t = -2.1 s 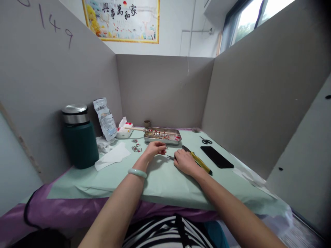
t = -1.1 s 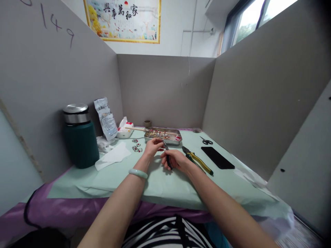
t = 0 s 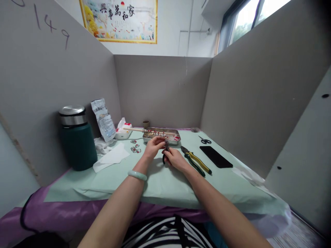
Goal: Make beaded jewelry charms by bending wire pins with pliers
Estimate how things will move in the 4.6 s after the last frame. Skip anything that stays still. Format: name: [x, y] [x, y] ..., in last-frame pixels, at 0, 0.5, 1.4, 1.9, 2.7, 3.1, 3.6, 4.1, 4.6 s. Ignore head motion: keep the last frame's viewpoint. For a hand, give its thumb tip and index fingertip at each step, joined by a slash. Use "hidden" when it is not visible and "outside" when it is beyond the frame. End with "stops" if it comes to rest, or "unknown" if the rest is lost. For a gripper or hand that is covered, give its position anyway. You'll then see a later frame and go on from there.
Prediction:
left hand: [167, 143]/[164, 140] [169, 142]/[171, 155] [171, 144]/[171, 153] [165, 141]/[167, 142] [162, 139]/[162, 141] [164, 142]/[166, 140] [167, 145]/[168, 142] [168, 145]/[169, 141] [174, 161]/[175, 155]
right hand: [165, 151]/[163, 155] [166, 149]/[166, 154] [167, 150]/[169, 158] [164, 156]/[164, 161] [167, 153]/[166, 158] [165, 154]/[166, 158] [165, 151]/[166, 156] stops

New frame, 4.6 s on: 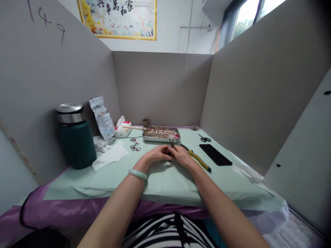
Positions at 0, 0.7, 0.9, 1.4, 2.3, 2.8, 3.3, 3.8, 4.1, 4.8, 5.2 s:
left hand: [174, 159]/[174, 153] [173, 160]/[174, 154] [172, 160]/[175, 153] [168, 143]/[168, 139] [164, 140]/[161, 139] [164, 139]/[164, 141] [167, 143]/[167, 144] [166, 143]/[165, 139] [167, 147]/[166, 140] [155, 131]/[168, 136] [153, 130]/[168, 135]
right hand: [169, 148]/[168, 154] [168, 149]/[171, 156] [168, 149]/[171, 156] [165, 150]/[167, 156] [168, 147]/[165, 151] [170, 146]/[169, 153] [169, 145]/[170, 147] [169, 147]/[170, 150] [169, 147]/[169, 148] [168, 147]/[167, 145] [168, 146]/[169, 142]

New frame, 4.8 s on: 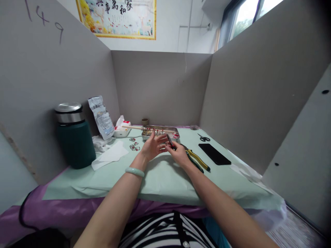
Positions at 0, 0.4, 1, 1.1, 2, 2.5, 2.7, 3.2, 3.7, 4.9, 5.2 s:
beaded wire pin charm: [166, 145] [167, 145] [166, 146] [166, 145] [166, 143] [168, 143] [167, 142] [162, 138] [164, 139] [168, 143] [167, 142]
left hand: [154, 131]/[167, 135] [152, 130]/[167, 134] [150, 129]/[166, 133] [149, 129]/[166, 132] [166, 144]/[167, 138] [167, 144]/[168, 141] [166, 142]/[167, 142] [161, 137]/[159, 138] [165, 142]/[164, 137] [171, 150]/[173, 146] [172, 154]/[172, 153]
right hand: [167, 146]/[166, 144] [167, 145]/[168, 141] [167, 146]/[167, 143] [167, 146]/[167, 142] [168, 145]/[167, 142] [169, 144]/[168, 145] [168, 143]/[169, 145] [168, 145]/[167, 151] [169, 145]/[168, 151] [170, 144]/[170, 153] [171, 144]/[171, 151]

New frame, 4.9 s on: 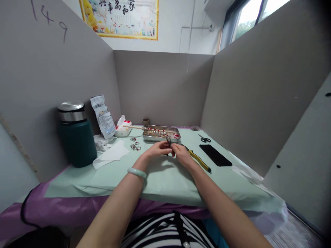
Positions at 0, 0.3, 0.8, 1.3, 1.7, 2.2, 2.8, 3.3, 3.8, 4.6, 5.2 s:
beaded wire pin charm: [169, 143] [168, 142] [167, 140] [166, 138] [163, 138] stops
left hand: [172, 150]/[174, 146] [173, 154]/[173, 153] [173, 149]/[173, 148] [168, 141]/[168, 136] [165, 140]/[163, 134] [165, 140]/[164, 136] [164, 137]/[165, 141] [165, 139]/[164, 140] [164, 138]/[165, 142] [162, 137]/[163, 141] [162, 135]/[164, 142]
right hand: [171, 145]/[170, 153] [172, 144]/[172, 152] [173, 144]/[174, 154] [170, 146]/[170, 154] [168, 149]/[169, 153] [168, 146]/[167, 147] [171, 143]/[169, 150] stops

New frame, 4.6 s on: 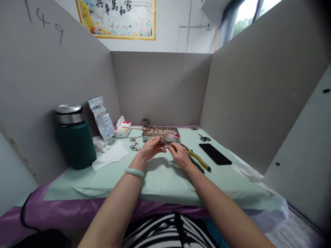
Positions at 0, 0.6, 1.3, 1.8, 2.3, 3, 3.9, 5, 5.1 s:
left hand: [161, 137]/[162, 141] [161, 135]/[164, 142] [165, 139]/[163, 141] [167, 141]/[159, 140] [166, 140]/[161, 137] [165, 140]/[163, 138] [164, 140]/[161, 141] [162, 144]/[161, 142] [161, 144]/[161, 143]

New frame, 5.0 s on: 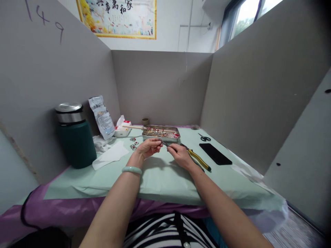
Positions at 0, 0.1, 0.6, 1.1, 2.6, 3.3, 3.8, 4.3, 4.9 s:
right hand: [168, 147]/[168, 152] [168, 148]/[168, 152] [168, 149]/[169, 155] [168, 153]/[168, 161] [169, 149]/[167, 155] [168, 149]/[168, 154] [168, 149]/[168, 154] [168, 149]/[169, 153] [168, 152]/[168, 160]

